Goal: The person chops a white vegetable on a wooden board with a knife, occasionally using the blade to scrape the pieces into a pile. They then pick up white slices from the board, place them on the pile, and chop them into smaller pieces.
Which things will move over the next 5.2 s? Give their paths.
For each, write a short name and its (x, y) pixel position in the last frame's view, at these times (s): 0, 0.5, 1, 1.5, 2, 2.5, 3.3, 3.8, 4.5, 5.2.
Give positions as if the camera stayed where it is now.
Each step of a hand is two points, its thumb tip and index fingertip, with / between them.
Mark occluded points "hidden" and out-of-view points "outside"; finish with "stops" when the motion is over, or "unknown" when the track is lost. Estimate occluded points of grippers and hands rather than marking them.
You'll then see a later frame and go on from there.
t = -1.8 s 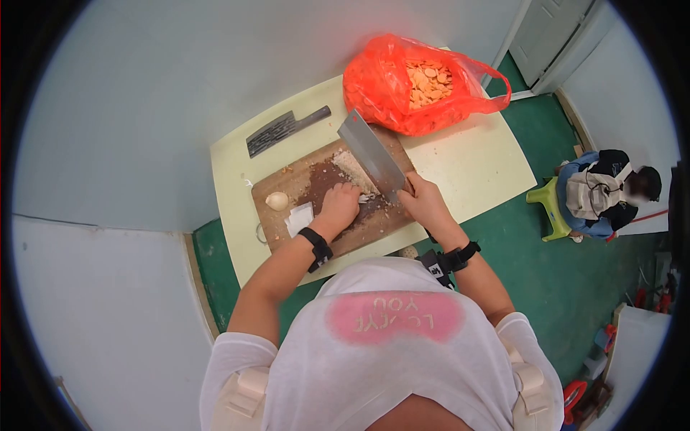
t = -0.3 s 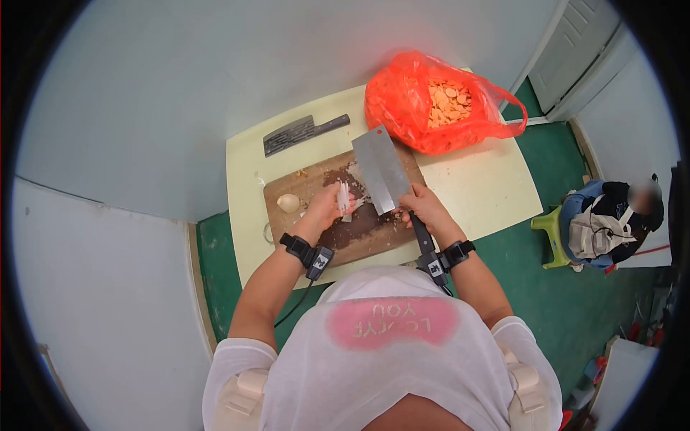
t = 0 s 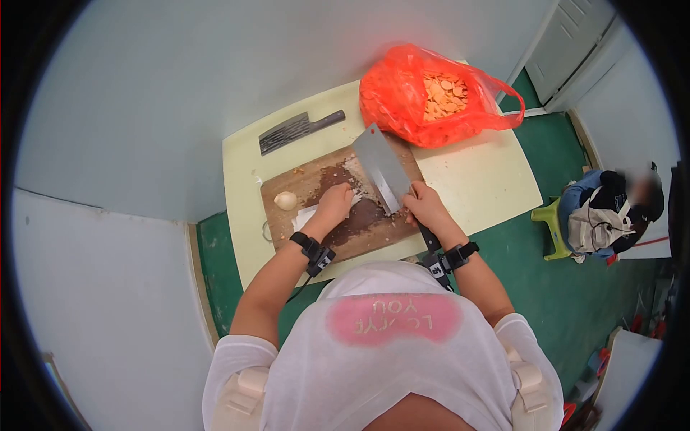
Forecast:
steel cleaver: (383, 170) (375, 179) (345, 175) (345, 182) (347, 179) (345, 181) (343, 180) (343, 181) (341, 168) (340, 167)
left hand: (351, 191)/(348, 190) (356, 203)/(350, 193) (352, 203)/(348, 194) (350, 201)/(349, 196) (356, 209)/(350, 194) (353, 208)/(349, 194) (354, 208)/(351, 193) (351, 205)/(352, 198) stops
right hand: (403, 197)/(406, 199) (401, 207)/(403, 204) (376, 199)/(377, 197) (373, 204)/(375, 200) (372, 206)/(373, 201) (370, 204)/(374, 202) (372, 205)/(374, 203) (371, 206)/(374, 204) (366, 196)/(368, 187) (364, 194)/(369, 190)

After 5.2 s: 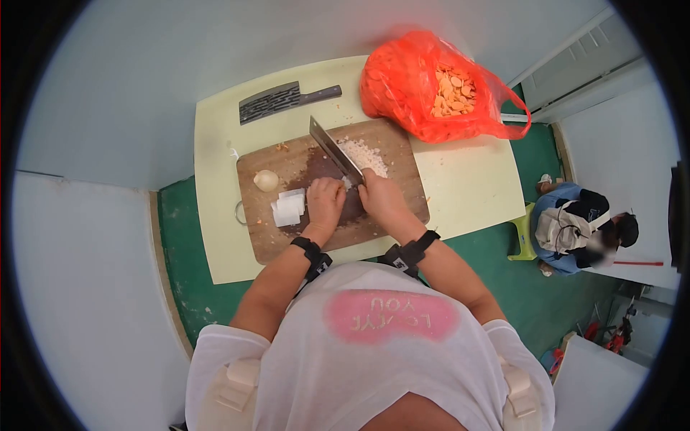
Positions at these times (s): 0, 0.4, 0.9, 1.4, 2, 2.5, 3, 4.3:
steel cleaver: (337, 152) (333, 156) (336, 153) (329, 160) (328, 161) (329, 163) (337, 159) (326, 169)

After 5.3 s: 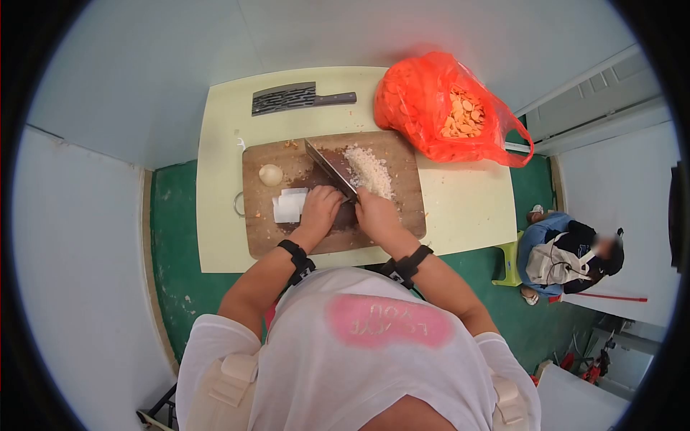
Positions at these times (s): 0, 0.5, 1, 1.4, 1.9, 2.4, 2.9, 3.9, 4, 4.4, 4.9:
steel cleaver: (332, 170) (325, 169) (327, 170) (329, 176) (333, 168) (363, 164) (355, 180) (336, 175) (336, 177) (337, 174) (330, 174)
right hand: (360, 205)/(362, 199) (354, 205)/(358, 199) (355, 206)/(358, 200) (355, 212)/(359, 203) (355, 207)/(360, 202) (383, 204)/(386, 196) (385, 214)/(386, 209) (371, 211)/(371, 207) (371, 213)/(370, 210) (365, 207)/(366, 204) (358, 207)/(360, 205)

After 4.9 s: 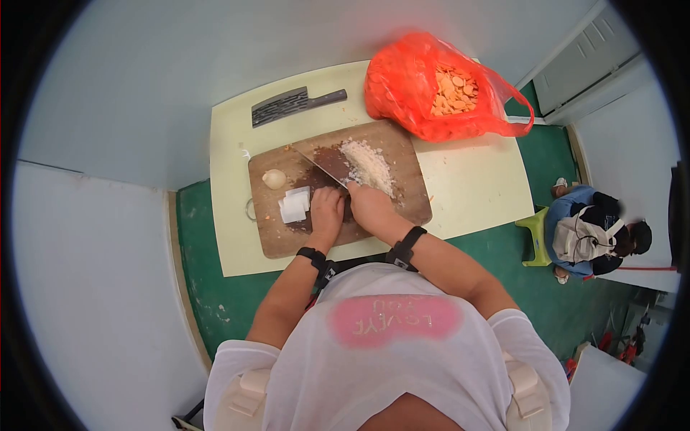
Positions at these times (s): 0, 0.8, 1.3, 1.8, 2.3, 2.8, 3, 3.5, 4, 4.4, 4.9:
steel cleaver: (322, 169) (328, 171) (323, 169) (326, 174) (324, 171) (324, 178) (326, 181) (323, 182) (347, 163) (332, 169) (326, 170)
bunch of white vegetable strips: (342, 194) (342, 193) (338, 200) (339, 197) (337, 201) (335, 199) (332, 202) (329, 203) (342, 199) (337, 196) (335, 195)
right hand: (354, 197)/(357, 195) (362, 198)/(362, 196) (357, 197)/(356, 193) (359, 203)/(361, 199) (356, 198)/(357, 195) (348, 207)/(348, 203) (349, 205)/(350, 204) (346, 206)/(347, 206) (366, 189)/(366, 186) (354, 195)/(355, 194) (350, 198)/(351, 196)

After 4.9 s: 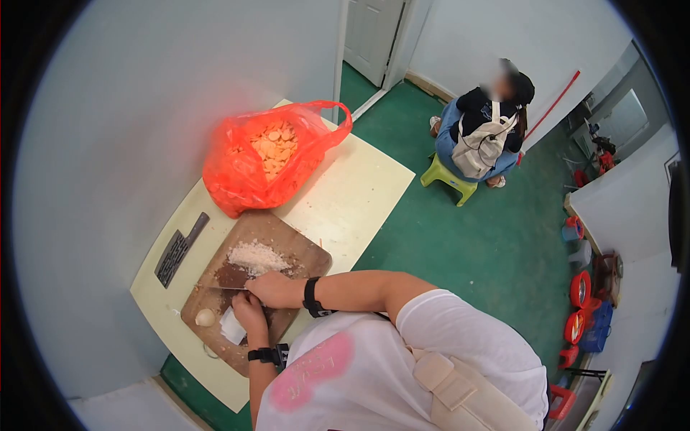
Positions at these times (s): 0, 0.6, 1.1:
left hand: (251, 294)/(249, 295) (263, 306)/(254, 304) (251, 291)/(248, 290)
right hand: (255, 294)/(257, 291) (262, 285)/(262, 282) (265, 278)/(264, 276)

